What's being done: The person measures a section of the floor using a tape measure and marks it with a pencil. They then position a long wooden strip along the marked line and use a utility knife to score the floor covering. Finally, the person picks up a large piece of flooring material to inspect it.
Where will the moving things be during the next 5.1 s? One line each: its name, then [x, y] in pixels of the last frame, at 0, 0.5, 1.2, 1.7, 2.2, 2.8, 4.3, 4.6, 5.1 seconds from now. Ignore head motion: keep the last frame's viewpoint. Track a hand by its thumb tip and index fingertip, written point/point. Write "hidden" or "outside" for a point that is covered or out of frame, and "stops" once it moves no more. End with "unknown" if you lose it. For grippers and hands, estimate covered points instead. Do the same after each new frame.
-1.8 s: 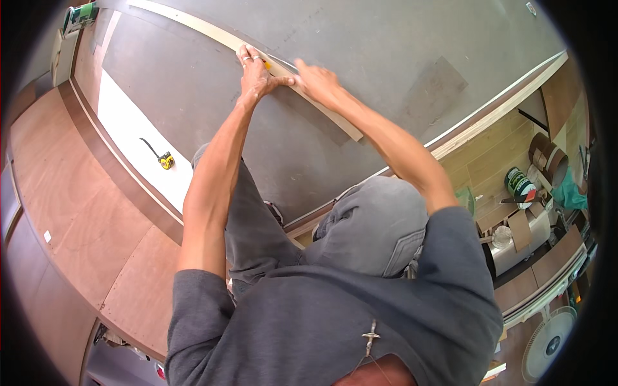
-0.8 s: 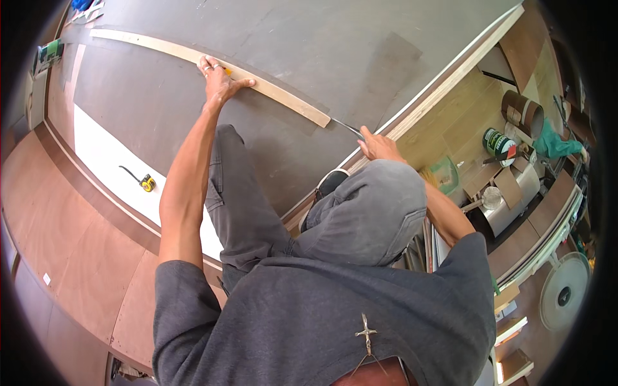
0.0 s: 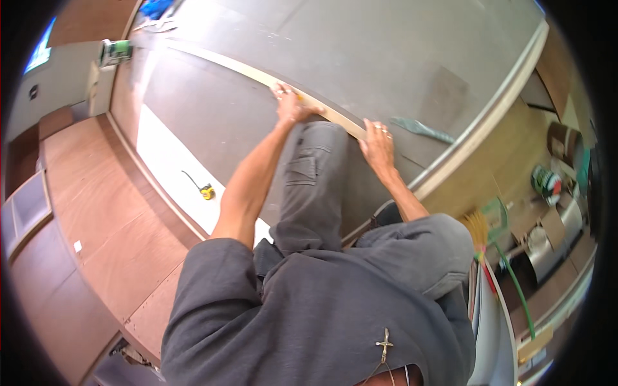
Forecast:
long wooden strip: [274, 84] [256, 78] [277, 87] [276, 86] [277, 87] [276, 86] [256, 75] stops
left hand: [321, 112]/[279, 83] [286, 101]/[277, 84] [293, 97]/[305, 86] [293, 98]/[306, 88] [294, 99]/[307, 88] [297, 98]/[308, 89] [311, 96]/[310, 91] [311, 92]/[309, 88] [313, 94]/[307, 94]
right hand: [361, 140]/[367, 120] [356, 141]/[362, 120] [363, 142]/[367, 126] [354, 133]/[355, 114] [350, 123]/[343, 111] [351, 126]/[343, 112] [264, 79]/[264, 67] stops

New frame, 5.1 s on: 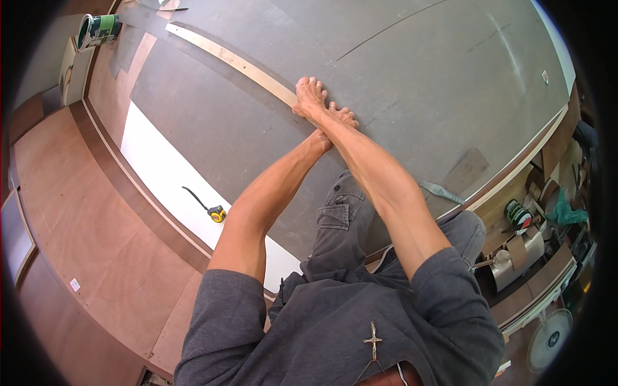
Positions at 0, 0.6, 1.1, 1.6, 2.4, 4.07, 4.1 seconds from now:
long wooden strip: [292, 99] [291, 98] [284, 94] [283, 97] [308, 113] [352, 38] [352, 38]
thin laminate offcut: hidden hidden hidden [286, 83] [334, 98] stops
left hand: [351, 131]/[345, 130] [347, 137]/[347, 128] [265, 80]/[273, 63] [263, 85]/[269, 71] [259, 78]/[263, 38] [348, 198]/[344, 177] [350, 199]/[346, 177]
right hand: [297, 104]/[304, 86] [293, 99]/[301, 85] [295, 100]/[305, 87] [293, 102]/[297, 96] [330, 139]/[332, 123] [431, 202]/[436, 204] [435, 217]/[440, 219]

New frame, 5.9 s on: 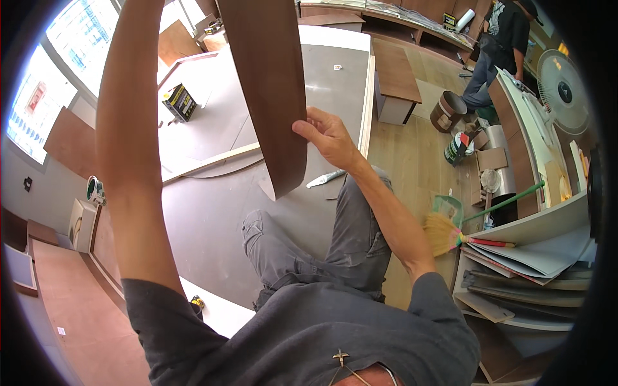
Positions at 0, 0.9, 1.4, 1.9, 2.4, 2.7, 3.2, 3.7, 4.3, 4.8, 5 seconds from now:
wide brown laminate strip: [270, 68] [237, 83] [190, 77] [215, 75] [216, 73] [214, 77] [202, 78] [191, 65] [197, 69] [187, 67] [192, 60]
right hand: [296, 125]/[285, 119] [249, 348]/[222, 331] [257, 356]/[221, 329] [269, 371]/[240, 362] [226, 364]/[215, 359] [209, 346]/[189, 330] [253, 353]/[252, 349] [223, 340]/[226, 329] [244, 333]/[242, 324] [254, 321]/[253, 313] [249, 330]/[247, 323]

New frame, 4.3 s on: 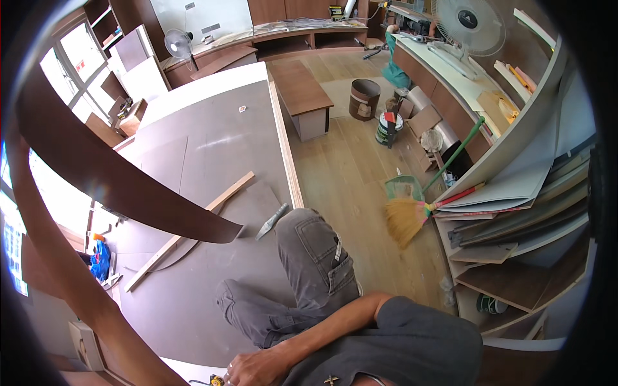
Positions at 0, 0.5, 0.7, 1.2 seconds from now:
wide brown laminate strip: [106, 183] [97, 185] [98, 176] [123, 166]
right hand: outside outside/[247, 381] outside [244, 366]/[242, 363]

